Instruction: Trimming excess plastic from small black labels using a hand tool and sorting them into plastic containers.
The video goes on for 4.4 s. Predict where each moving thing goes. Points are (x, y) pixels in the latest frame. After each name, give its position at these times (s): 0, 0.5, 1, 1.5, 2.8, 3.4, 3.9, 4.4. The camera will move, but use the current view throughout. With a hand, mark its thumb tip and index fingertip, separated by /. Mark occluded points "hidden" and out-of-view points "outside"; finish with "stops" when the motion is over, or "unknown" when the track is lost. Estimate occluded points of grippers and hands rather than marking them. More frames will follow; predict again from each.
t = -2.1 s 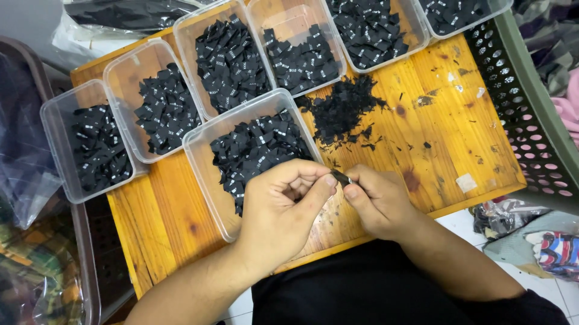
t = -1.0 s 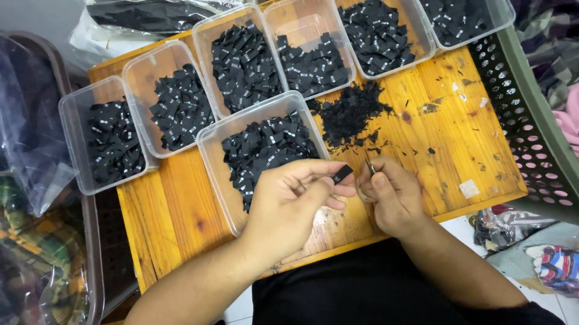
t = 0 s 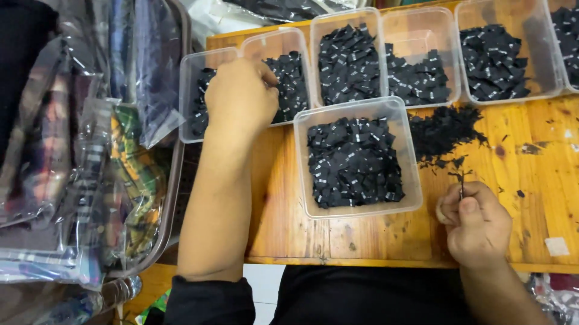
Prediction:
small metal thread snips: (462, 190) (467, 189) (465, 187) (462, 188) (447, 199) (439, 196) (438, 198) (434, 200)
left hand: (260, 93)/(276, 86) (289, 93)/(299, 92) (302, 133)/(311, 141) (348, 160)/(350, 168) (440, 188)/(440, 169) (439, 188)/(445, 170) (436, 185)/(441, 175) (433, 185)/(438, 177)
right hand: (466, 201)/(454, 197) (469, 199)/(453, 201) (469, 199)/(454, 199) (468, 199)/(450, 199) (454, 209)/(431, 210) (448, 207)/(426, 205) (446, 209)/(426, 208) (439, 211)/(422, 208)

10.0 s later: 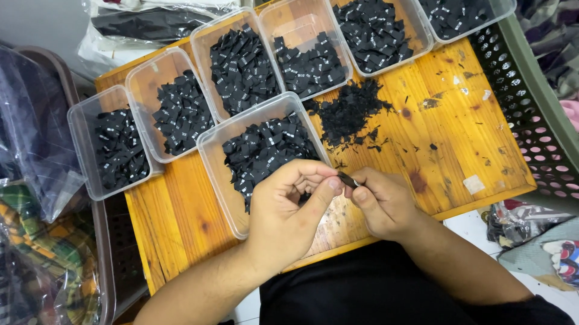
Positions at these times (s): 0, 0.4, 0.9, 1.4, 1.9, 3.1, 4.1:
small metal thread snips: (350, 181) (350, 182) (350, 182) (348, 182) (350, 181) (355, 181) (373, 170)
left hand: (339, 183)/(337, 175) (337, 183)/(337, 173) (336, 182)/(336, 175) (335, 182)/(335, 176) (336, 182)/(338, 174) (340, 181)/(342, 177) (335, 179)/(339, 160)
right hand: (357, 191)/(346, 193) (356, 191)/(347, 193) (355, 191)/(347, 192) (353, 190)/(344, 190) (357, 191)/(349, 197) (359, 190)/(350, 190) (381, 178)/(364, 184)

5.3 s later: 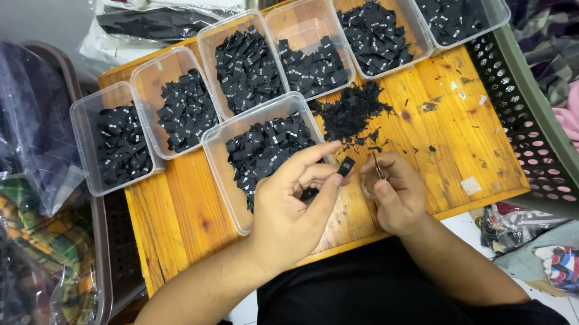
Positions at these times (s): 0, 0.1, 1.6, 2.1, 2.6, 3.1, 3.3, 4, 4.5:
small metal thread snips: (379, 172) (379, 171) (382, 171) (359, 126) (373, 131) (369, 132) (362, 135) (351, 148) (357, 140)
left hand: (337, 177)/(336, 145) (333, 176)/(332, 146) (311, 279)/(291, 276) (232, 150)/(242, 155) (245, 153)/(254, 155) (284, 144)/(287, 146) (288, 143)/(293, 135) (312, 162)/(311, 144) (295, 158)/(312, 136)
right hand: (380, 183)/(366, 171) (378, 183)/(366, 171) (373, 179)/(372, 162) (346, 139)/(344, 115) (358, 141)/(357, 119) (366, 141)/(357, 119) (351, 147)/(347, 125) (330, 159)/(331, 158) (340, 157)/(338, 151)

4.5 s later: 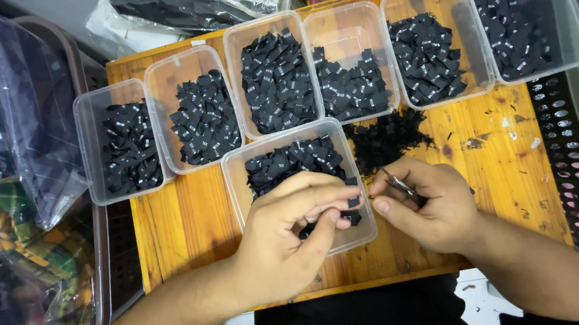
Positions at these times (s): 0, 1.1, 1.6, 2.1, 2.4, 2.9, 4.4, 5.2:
small metal thread snips: (401, 186) (383, 203) (388, 202) (388, 207) (392, 206) (394, 225) (375, 224) (409, 232)
small black label: (354, 201) (356, 216) (356, 216) (359, 217) (360, 215) (361, 215) (358, 217) (408, 224)
left hand: (336, 213)/(361, 193) (350, 217)/(353, 214) (350, 214)/(356, 208) (355, 218)/(356, 213) (355, 217)/(356, 214) (357, 220)/(359, 216) (355, 221)/(356, 220) (404, 229)/(406, 230)
right hand: (378, 201)/(376, 194) (362, 218)/(365, 213) (365, 214)/(365, 210) (365, 218)/(368, 213) (370, 215)/(370, 212) (402, 237)/(375, 226) (383, 237)/(374, 236) (420, 245)/(410, 248)

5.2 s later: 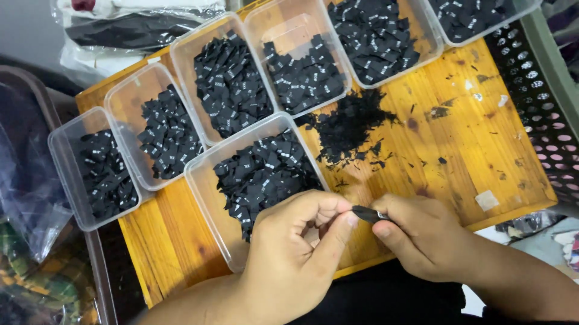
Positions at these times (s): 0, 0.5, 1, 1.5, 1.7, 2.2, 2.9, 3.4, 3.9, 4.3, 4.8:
small metal thread snips: (373, 215) (381, 213) (370, 216) (366, 215) (365, 215) (373, 197) (367, 212) (363, 212) stops
small black label: (353, 210) (366, 209) (352, 211) (347, 210) (347, 210) (342, 208) stops
left hand: (349, 215)/(352, 216) (361, 214)/(363, 213) (349, 214)/(352, 215) (346, 216)/(349, 218) (346, 215)/(347, 219) (337, 216)/(342, 196) (337, 213)/(341, 206) (336, 214)/(340, 209) stops
right hand: (381, 227)/(379, 231) (391, 222)/(382, 228) (380, 228)/(369, 226) (375, 227)/(370, 229) (374, 225)/(371, 230) (382, 205)/(371, 217) (372, 221)/(361, 222) stops

